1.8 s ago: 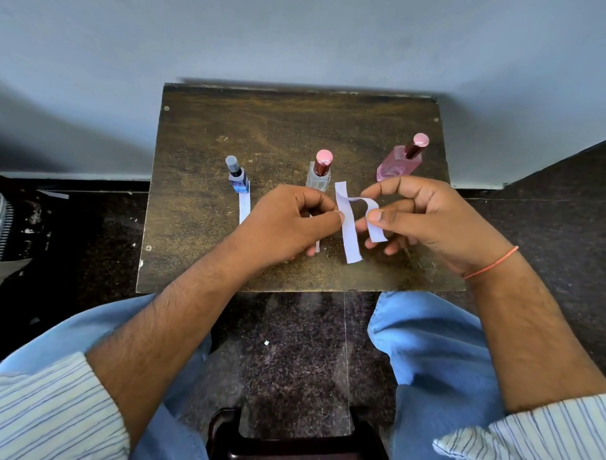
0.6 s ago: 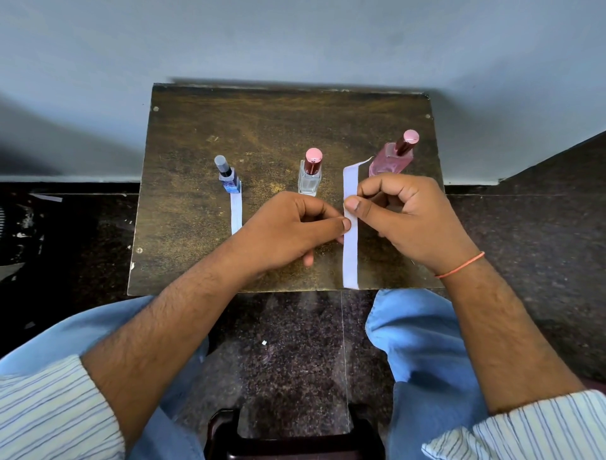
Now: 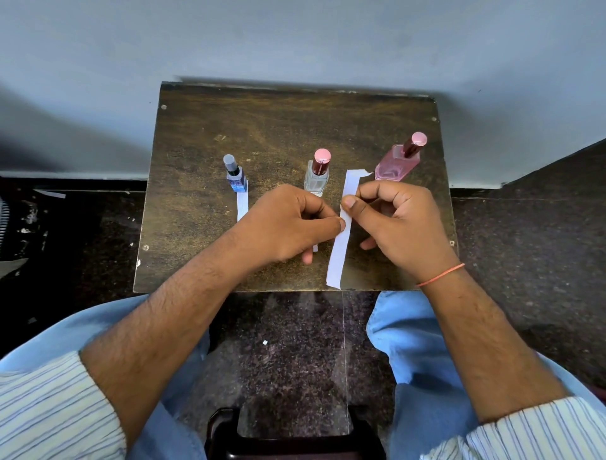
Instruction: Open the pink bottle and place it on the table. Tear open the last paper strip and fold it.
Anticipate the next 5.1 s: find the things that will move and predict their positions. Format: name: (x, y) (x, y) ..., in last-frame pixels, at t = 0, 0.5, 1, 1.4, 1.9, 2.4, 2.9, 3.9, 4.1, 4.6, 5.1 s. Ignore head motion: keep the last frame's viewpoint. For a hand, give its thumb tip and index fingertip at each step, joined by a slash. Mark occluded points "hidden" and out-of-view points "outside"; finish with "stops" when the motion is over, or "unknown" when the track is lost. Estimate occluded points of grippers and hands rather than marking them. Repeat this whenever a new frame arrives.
pink glass perfume bottle: (397, 164) (397, 164) (397, 164) (397, 164) (397, 164) (397, 164) (397, 164) (399, 164) (400, 177) (378, 211) (387, 226)
pink bottle cap: (415, 143) (415, 143) (415, 143) (415, 143) (415, 143) (415, 143) (415, 143) (415, 145) (420, 145) (395, 171) (417, 162)
thin white paper strip: (351, 187) (342, 181) (361, 220) (361, 250) (348, 218) (359, 226) (354, 231) (354, 234) (358, 224) (353, 254) (356, 267)
layered white paper strip: (338, 245) (343, 273) (343, 246) (353, 235) (371, 217) (446, 232) (452, 227) (481, 243) stops
left hand: (337, 221)/(332, 234) (345, 251)/(342, 260) (343, 223)/(342, 225) (343, 216)/(344, 225) (346, 208)/(348, 219) (357, 229)/(369, 215) (361, 223)/(371, 191) (355, 229)/(367, 199) (353, 231)/(365, 200) (378, 225)/(382, 219) (392, 226)/(392, 232)
right hand: (348, 201)/(348, 203) (339, 201)/(339, 201) (370, 201)/(370, 180) (366, 205)/(354, 191) (368, 201)/(363, 194) (438, 206)/(436, 209) (437, 201)/(441, 201) (395, 170)/(404, 139) (400, 170)/(404, 149) (382, 204)/(380, 175) (423, 157)/(409, 157)

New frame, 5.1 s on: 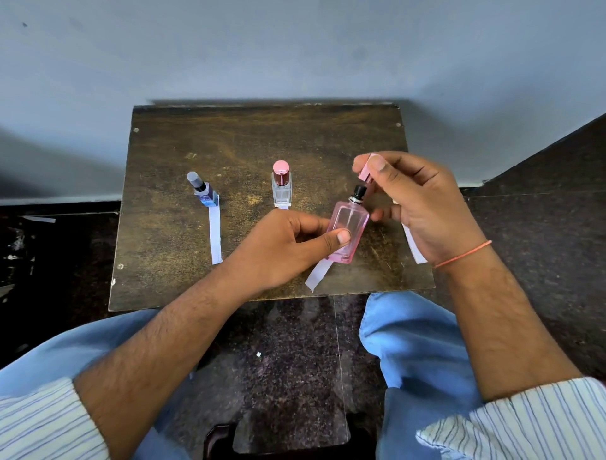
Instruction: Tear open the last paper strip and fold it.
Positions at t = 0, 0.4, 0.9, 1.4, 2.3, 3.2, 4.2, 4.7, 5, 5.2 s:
pink glass perfume bottle: (346, 230) (341, 225) (329, 221) (331, 204) (398, 195) (379, 209) (363, 238) (382, 211) (384, 208) (392, 208)
pink bottle cap: (368, 168) (403, 161) (392, 171) hidden hidden (388, 171) stops
thin white paper strip: (319, 272) (314, 267) (305, 262) (313, 248) (319, 247) (319, 248) (328, 226) (334, 248) (336, 244) (329, 236)
left hand: (349, 230)/(354, 236) (341, 227)/(345, 228) (331, 221)/(338, 222) (328, 210)/(336, 205) (320, 241)/(332, 218) (324, 236)/(323, 211) (325, 225)/(322, 205) (333, 241)/(331, 239) (332, 240)/(332, 238) (326, 230)/(326, 232)
right hand: (374, 162)/(363, 163) (399, 166)/(402, 153) (386, 178)/(396, 154) (335, 203)/(337, 182) (402, 140)/(375, 184) (337, 217)/(365, 200) (333, 276)/(341, 243) (342, 220)/(368, 201) (346, 213)/(369, 201) (404, 134)/(378, 198)

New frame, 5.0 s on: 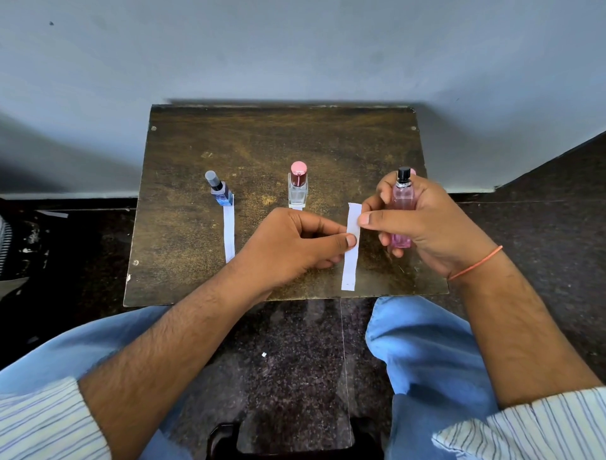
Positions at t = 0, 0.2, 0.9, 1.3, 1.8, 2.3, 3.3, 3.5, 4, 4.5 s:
pink glass perfume bottle: (402, 212) (412, 212) (388, 222) (385, 224) (381, 227) (391, 204) (402, 231) (407, 220) (412, 221) (403, 232)
thin white paper strip: (351, 247) (345, 238) (339, 235) (340, 237) (338, 236) (340, 240) (355, 234) (354, 228) (368, 217) (376, 226)
left hand: (348, 243)/(347, 240) (342, 232)/(342, 234) (339, 229)/(338, 230) (340, 231)/(341, 230) (339, 231)/(340, 229) (340, 230)/(344, 229) (340, 222)/(339, 224) (343, 217)/(342, 220) (353, 242)/(350, 217) (369, 259)/(361, 221)
right hand: (362, 216)/(386, 204) (426, 138)/(397, 202) (374, 172)/(383, 224) (371, 179)/(382, 221) (376, 181)/(390, 224) (349, 211)/(349, 186) (378, 256)/(366, 225) (373, 246)/(379, 218) (381, 244)/(395, 221) (373, 258)/(385, 234)

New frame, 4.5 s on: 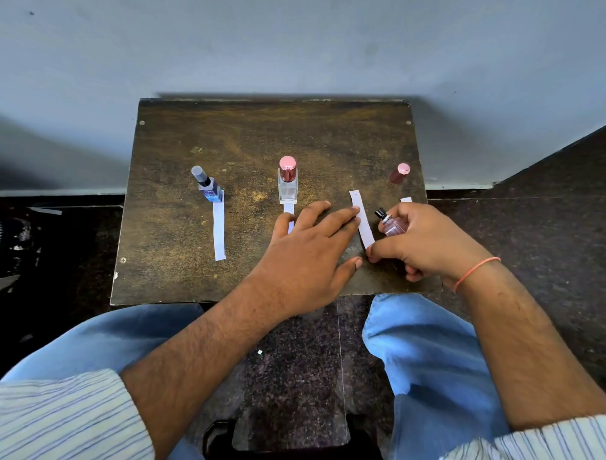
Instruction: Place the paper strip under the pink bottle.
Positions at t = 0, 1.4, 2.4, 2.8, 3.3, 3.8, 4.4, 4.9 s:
pink glass perfume bottle: (396, 229) (351, 214) (327, 239) (332, 237) (335, 235) (338, 222) (372, 182) (363, 187)
pink bottle cap: (401, 173) (401, 173) (386, 160) (356, 186) (347, 204) (349, 192) (389, 159) (378, 168)
thin white paper strip: (364, 222) (357, 234) stops
left hand: (361, 256)/(354, 217) (352, 232)/(353, 198) (331, 252)/(331, 233) (336, 249)/(337, 224) (340, 244)/(343, 224) (344, 243)/(340, 210) (342, 254)/(343, 241) (337, 262)/(341, 249)
right hand: (366, 255)/(378, 231) (353, 224)/(354, 188) (389, 163)/(388, 151) (363, 190)/(360, 168) (348, 209)/(350, 189) (350, 231)/(346, 198) (379, 189)/(384, 158) (371, 194)/(374, 162)

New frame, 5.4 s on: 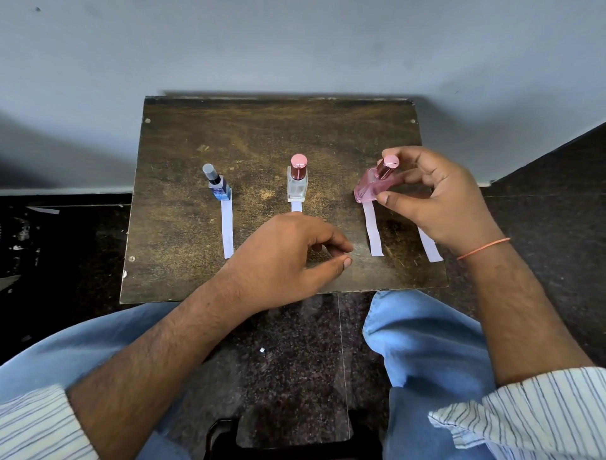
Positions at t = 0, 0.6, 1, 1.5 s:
layered white paper strip: (429, 243) (426, 233) (433, 228) (433, 221)
right hand: (377, 198)/(382, 158) (412, 214)/(431, 205) (422, 226)/(433, 212) (421, 212)/(433, 215)

